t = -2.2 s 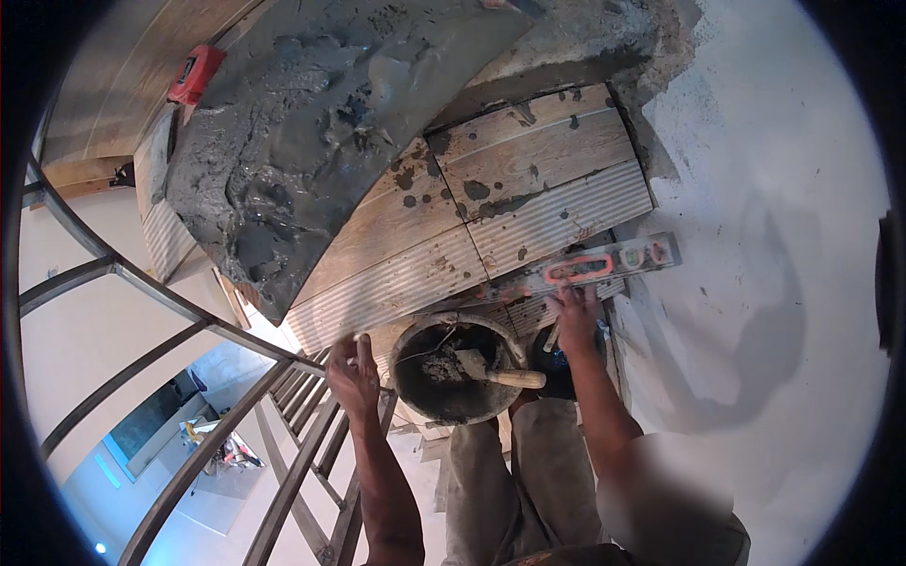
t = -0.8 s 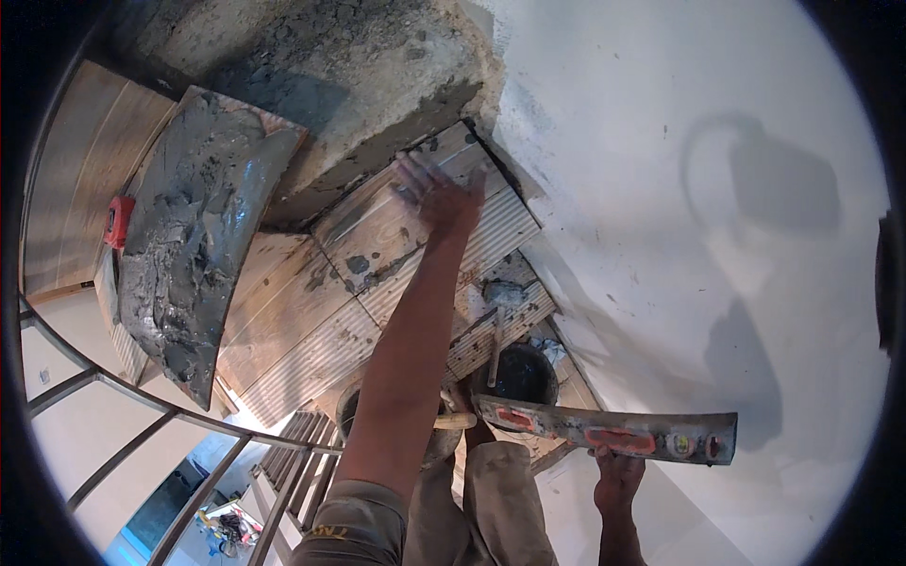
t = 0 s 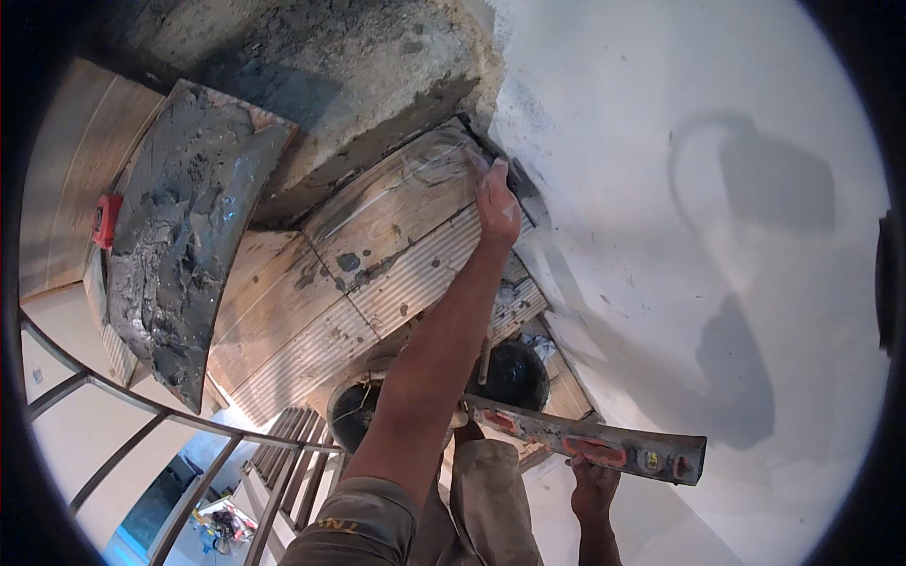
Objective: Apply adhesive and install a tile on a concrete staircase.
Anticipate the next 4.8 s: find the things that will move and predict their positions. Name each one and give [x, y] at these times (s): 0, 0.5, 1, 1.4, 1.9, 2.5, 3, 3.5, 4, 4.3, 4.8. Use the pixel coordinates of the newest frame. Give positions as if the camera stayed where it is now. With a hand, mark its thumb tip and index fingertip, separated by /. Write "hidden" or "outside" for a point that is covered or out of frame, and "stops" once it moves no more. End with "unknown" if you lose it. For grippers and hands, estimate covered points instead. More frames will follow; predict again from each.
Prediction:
spirit level with orange handles: [549, 433] [551, 432] [589, 379] [356, 257] [312, 233] [298, 238] [316, 232] [305, 236] [316, 237] [323, 240] [291, 256]
left hand: [504, 188]/[500, 165] [534, 206]/[528, 186] [316, 371]/[314, 359] [288, 376]/[263, 363] [263, 329]/[242, 330] [248, 330]/[240, 327] [255, 321]/[251, 319] [254, 330]/[249, 328] [256, 319]/[239, 310] [255, 316]/[239, 304] [269, 316]/[243, 305]
right hand: [579, 459]/[585, 444] [580, 460]/[592, 443] [655, 435]/[671, 394] [420, 233]/[427, 213] [401, 192]/[402, 195] [402, 185]/[404, 207] [407, 214]/[404, 178] [395, 212]/[401, 177] [391, 214]/[401, 178] [388, 212]/[398, 170] [475, 388]/[481, 372]

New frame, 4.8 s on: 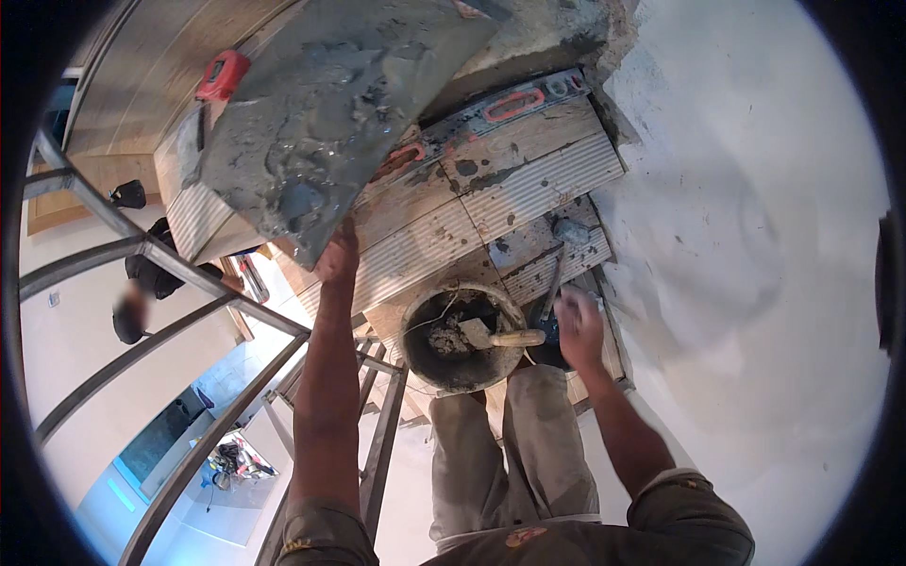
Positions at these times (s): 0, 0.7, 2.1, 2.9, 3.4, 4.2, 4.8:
spirit level with orange handles: [453, 130] [459, 128] [548, 73] stops
large tile coated with mortar: [328, 106] [328, 106] [328, 106] [328, 106] [328, 106] [340, 114] [349, 116]
trowel with wooden handle: [494, 338] [494, 338] [494, 338] [494, 338] [490, 348] [517, 204] [348, 183]
left hand: [356, 218]/[326, 205] [352, 218]/[328, 202] [233, 246]/[238, 243] [180, 234]/[195, 231] [230, 243]/[265, 218] [255, 232]/[293, 200] [283, 235]/[321, 217]
right hand: [560, 304]/[566, 291] [604, 412]/[606, 406] [359, 293]/[355, 279] [539, 311]/[541, 312] [483, 370]/[501, 357] [593, 288]/[603, 244] [487, 228]/[434, 153]

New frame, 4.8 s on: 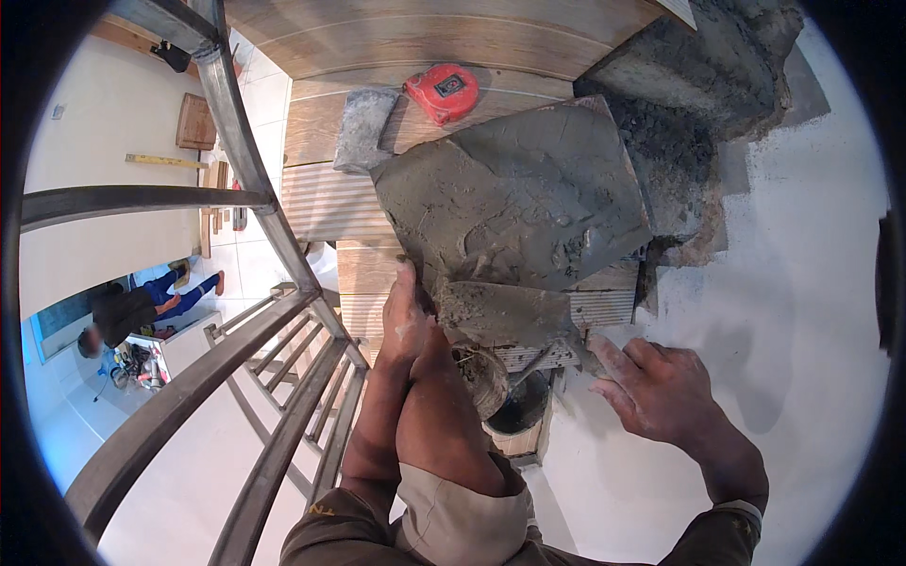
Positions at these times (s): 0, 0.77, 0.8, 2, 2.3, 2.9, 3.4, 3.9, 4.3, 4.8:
trowel with wooden handle: [545, 323] [568, 275] [572, 272] [627, 253] [663, 249] [618, 256] [625, 305] [596, 269] [622, 299] [575, 284]
left hand: [399, 266]/[431, 263] [434, 297]/[421, 267] [432, 295]/[419, 266] [398, 265]/[417, 243] [388, 264]/[408, 243] [381, 260]/[402, 241] unknown
right hand: [604, 393]/[603, 341] [626, 349]/[631, 304] [629, 347]/[634, 302] [677, 306]/[685, 283] [700, 306]/[706, 290] [646, 316]/[643, 296] [640, 356]/[643, 335] [615, 330]/[612, 309] [636, 360]/[638, 339] [644, 354]/[655, 309]

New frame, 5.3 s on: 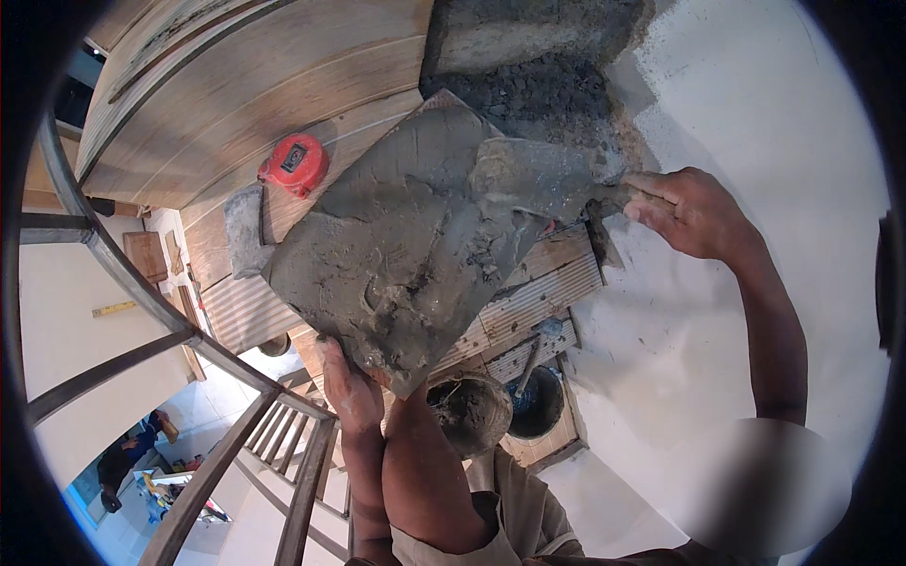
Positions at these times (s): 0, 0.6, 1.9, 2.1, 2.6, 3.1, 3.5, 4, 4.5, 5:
large tile coated with mortar: [411, 238] [405, 233] [404, 237] [409, 234] [408, 240] [393, 229] [406, 237] [404, 244] [450, 241] [545, 284]
trowel with wooden handle: [559, 184] [568, 183] [547, 374] [508, 441] [499, 431] [491, 421] stops
left hand: [322, 342]/[339, 311] [314, 343]/[330, 311] [304, 346]/[321, 317] [312, 340]/[331, 312] [321, 343]/[340, 319] [310, 361]/[318, 325] [326, 365]/[319, 322] [310, 341]/[312, 309] [411, 386]/[381, 322] [436, 262]/[452, 228]
right hand: [637, 214]/[630, 183] [638, 213]/[641, 200] [577, 410]/[577, 401] [537, 459]/[544, 453] [463, 419]/[461, 399] [378, 421]/[368, 380] [382, 407]/[382, 352] [359, 394]/[355, 372] [443, 382]/[439, 369] [613, 387]/[606, 325]

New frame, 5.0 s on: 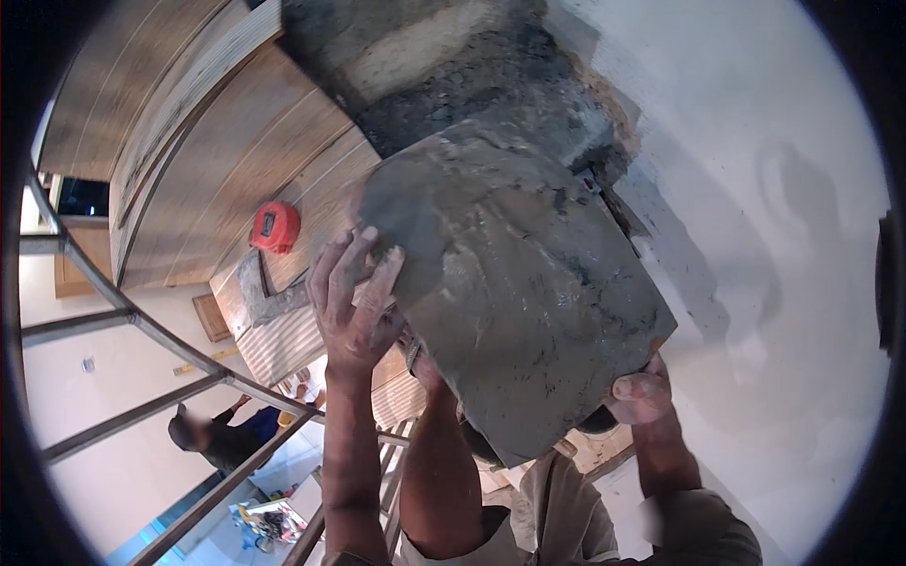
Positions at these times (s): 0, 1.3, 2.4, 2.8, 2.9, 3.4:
large tile coated with mortar: [510, 283] [605, 287] [576, 184] [571, 182] [572, 183] [558, 196]
left hand: [397, 285]/[390, 253] [565, 354]/[572, 346] [535, 224]/[526, 218] stops
right hand: [622, 386]/[610, 313] [676, 234]/[657, 232] [600, 178]/[561, 182] [586, 184]/[546, 185] [583, 184]/[545, 186] [579, 190]/[543, 195]

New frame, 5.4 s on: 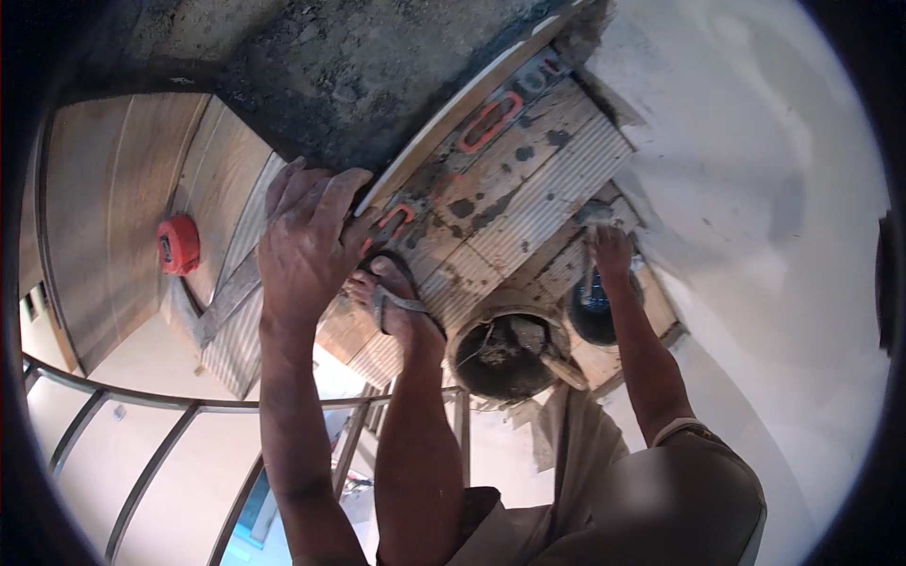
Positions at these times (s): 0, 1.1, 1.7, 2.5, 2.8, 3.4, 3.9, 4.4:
large tile coated with mortar: [446, 125] [466, 108] [453, 101] [471, 86] [458, 89] [459, 87] [458, 81] [453, 89]
rubber mallet: [592, 233] [595, 230] [617, 275] [511, 150] [511, 159] [495, 147] [530, 126] [520, 168]
left hand: [371, 211]/[367, 173] [362, 207]/[376, 161] [361, 216]/[373, 165] [357, 219]/[365, 176] [356, 216]/[356, 171] [361, 232]/[363, 184] [359, 234]/[361, 183] [361, 228]/[359, 185]
right hand: [596, 232]/[605, 223] [584, 255]/[589, 252] [612, 299]/[612, 304] [503, 188]/[471, 195] [498, 191]/[471, 198] [504, 179]/[479, 184] [532, 147]/[506, 155] [511, 194]/[487, 202]

